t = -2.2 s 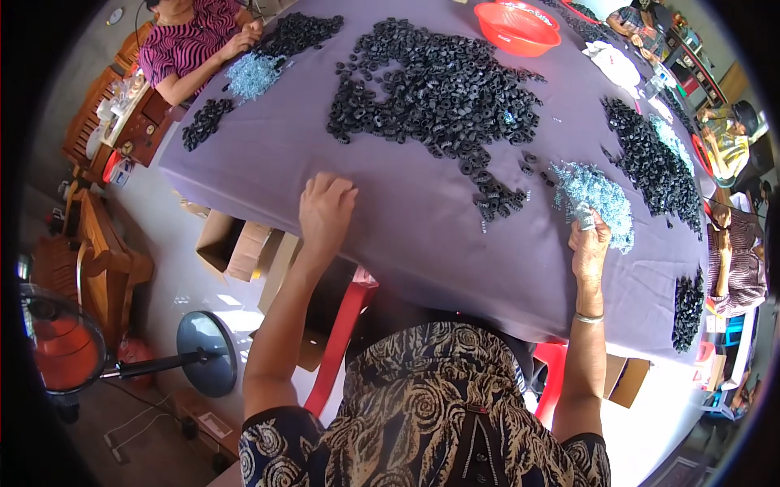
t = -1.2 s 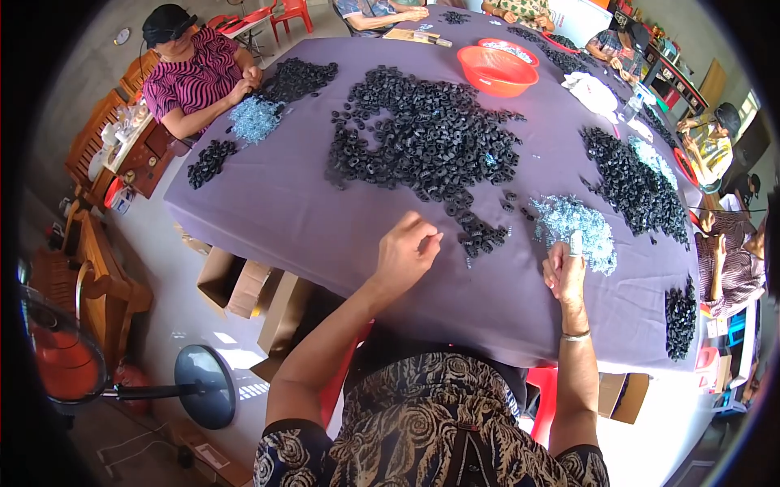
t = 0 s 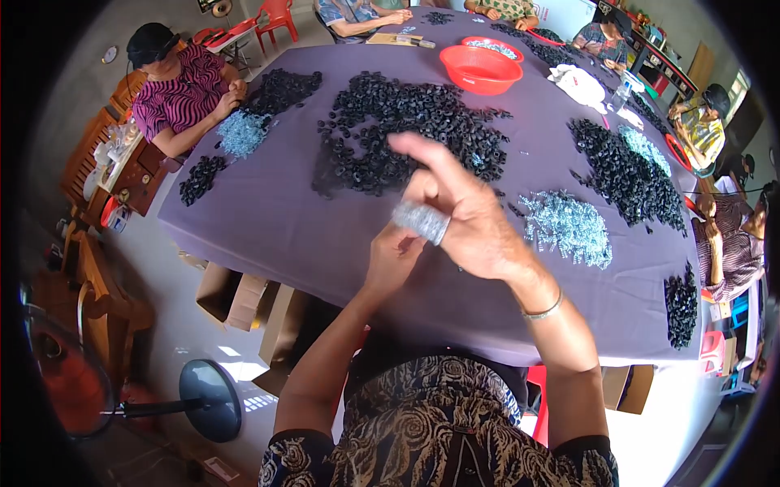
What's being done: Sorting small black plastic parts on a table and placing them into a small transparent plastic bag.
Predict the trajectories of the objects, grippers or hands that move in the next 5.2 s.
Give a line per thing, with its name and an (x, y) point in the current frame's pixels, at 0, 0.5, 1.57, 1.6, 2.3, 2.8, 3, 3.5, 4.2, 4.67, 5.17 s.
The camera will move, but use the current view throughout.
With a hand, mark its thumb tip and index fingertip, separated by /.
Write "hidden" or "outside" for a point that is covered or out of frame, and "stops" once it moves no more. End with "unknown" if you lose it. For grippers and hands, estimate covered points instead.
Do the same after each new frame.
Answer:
small black plastic part: hidden hidden hidden hidden hidden hidden hidden (483, 240) (467, 237) (462, 237) (445, 233)
right hand: (399, 218)/(395, 148) (436, 270)/(433, 232) (345, 363)/(319, 341) (351, 358)/(329, 346) (502, 236)/(492, 222) (506, 243)/(493, 231) (505, 243)/(494, 232) (489, 251)/(488, 242) (472, 245)/(471, 240) (471, 238)/(469, 231) (471, 266)/(460, 257)

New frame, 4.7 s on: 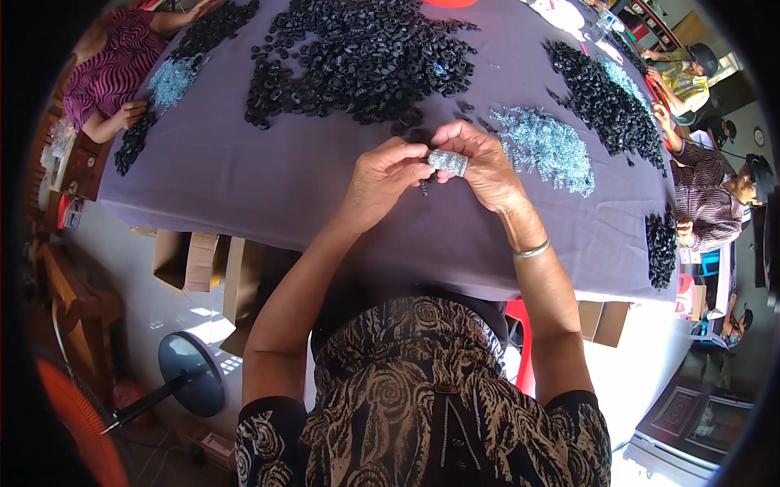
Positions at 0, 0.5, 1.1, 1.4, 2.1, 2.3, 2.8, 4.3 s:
small black plastic part: (427, 155) (406, 151) (417, 158) (422, 161) (420, 163) (421, 163) (420, 163) (405, 150)
tiny light-blue metal spring: (424, 190) (430, 175) (439, 155) (428, 158) hidden hidden hidden hidden
left hand: (425, 168)/(429, 149) (407, 155)/(408, 144) (416, 165)/(420, 150) (422, 168)/(424, 156) (421, 169)/(421, 161) (421, 169)/(422, 162) (418, 170)/(422, 160) (405, 157)/(405, 147)
right hand: (438, 154)/(435, 146) (439, 188)/(426, 178) (444, 157)/(444, 152) (436, 155)/(436, 151) (434, 161)/(435, 158) (433, 162)/(436, 158) (431, 159)/(429, 158) (347, 286)/(333, 270)

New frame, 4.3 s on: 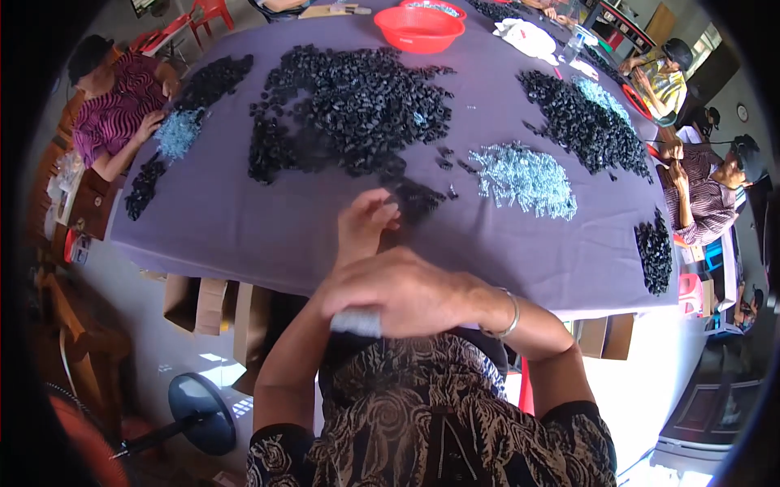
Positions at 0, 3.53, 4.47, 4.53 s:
right hand: (342, 323)/(328, 310) (449, 165)/(444, 157) (470, 186)/(460, 180) (468, 188)/(460, 183)

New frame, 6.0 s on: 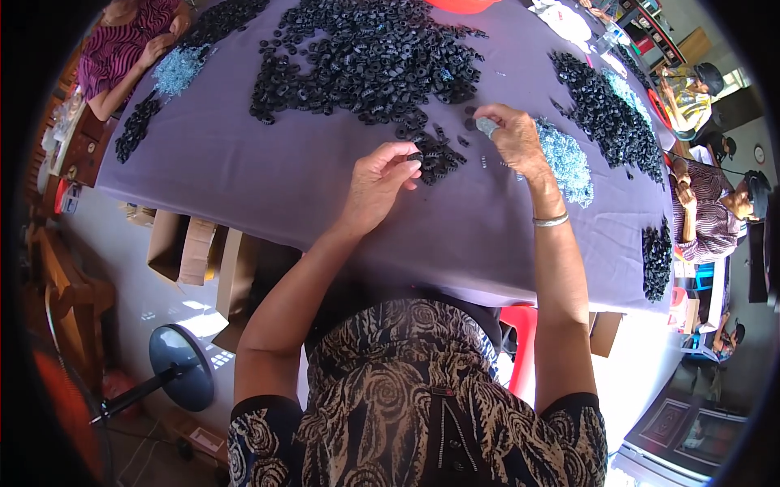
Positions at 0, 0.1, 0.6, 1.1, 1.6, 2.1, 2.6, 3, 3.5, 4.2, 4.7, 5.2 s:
small black plastic part: (414, 157) (414, 156) (415, 158) (427, 165) (425, 166) (427, 166) (423, 167) (420, 169) (427, 163) (440, 174) (433, 165) (356, 156)
left hand: (416, 162)/(420, 153) (416, 162)/(420, 152) (415, 163)/(419, 152) (427, 172)/(430, 160) (425, 172)/(429, 159) (426, 173)/(430, 160) (425, 174)/(430, 161) (423, 175)/(430, 162) (426, 171)/(430, 157) (437, 183)/(442, 169) (428, 176)/(430, 160) (356, 162)/(360, 152)
right hand: (477, 123)/(477, 116) (477, 130)/(474, 123) (474, 146)/(468, 141) (443, 153)/(440, 145) (439, 157)/(437, 150) (441, 162)/(433, 155) (436, 165)/(433, 160) (430, 168)/(427, 164) (445, 159)/(435, 157) (446, 154)/(437, 181) (457, 145)/(437, 187) (443, 173)/(444, 154)

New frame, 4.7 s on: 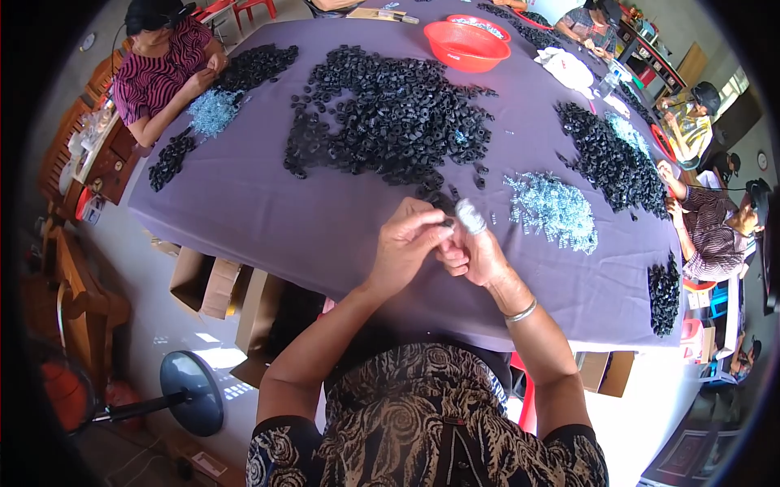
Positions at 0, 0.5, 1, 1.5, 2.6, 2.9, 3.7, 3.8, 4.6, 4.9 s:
small black plastic part: (447, 223) (380, 212) hidden hidden (350, 219) stops
small black plastic part: hidden (429, 221) (429, 221) (429, 221) (443, 231) (445, 227) (445, 227) (448, 227) (438, 215) (439, 215)
left hand: (443, 231)/(445, 217) (380, 216)/(383, 207) (365, 211)/(365, 202) (393, 215)/(397, 203) (444, 237)/(447, 226) (444, 232)/(447, 222) (440, 225)/(445, 219) (442, 227)/(447, 219) (430, 217)/(434, 210) (432, 217)/(438, 209)
right hand: (469, 204)/(451, 241) (457, 228)/(458, 210) (476, 215)/(479, 195) (476, 228)/(481, 215) (462, 237)/(464, 216) (519, 216)/(520, 205) (466, 226)/(465, 218) (464, 227)/(464, 220) (494, 193)/(495, 187) (479, 182)/(484, 174)

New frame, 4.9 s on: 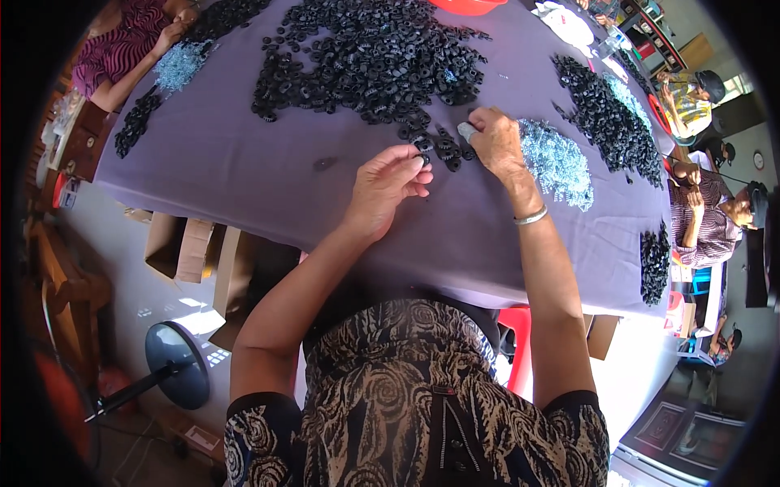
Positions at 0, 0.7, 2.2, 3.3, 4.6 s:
small black plastic part: (424, 159) (423, 162) (427, 163) (425, 167) (439, 166)
left hand: (416, 161)/(422, 153) (416, 164)/(422, 156) (420, 165)/(426, 155) (421, 171)/(428, 163) (431, 175)/(438, 164)
right hand: (468, 127)/(474, 119) (488, 146)/(484, 141) (451, 156)/(446, 147) (436, 167)/(433, 162) (457, 148)/(440, 186)

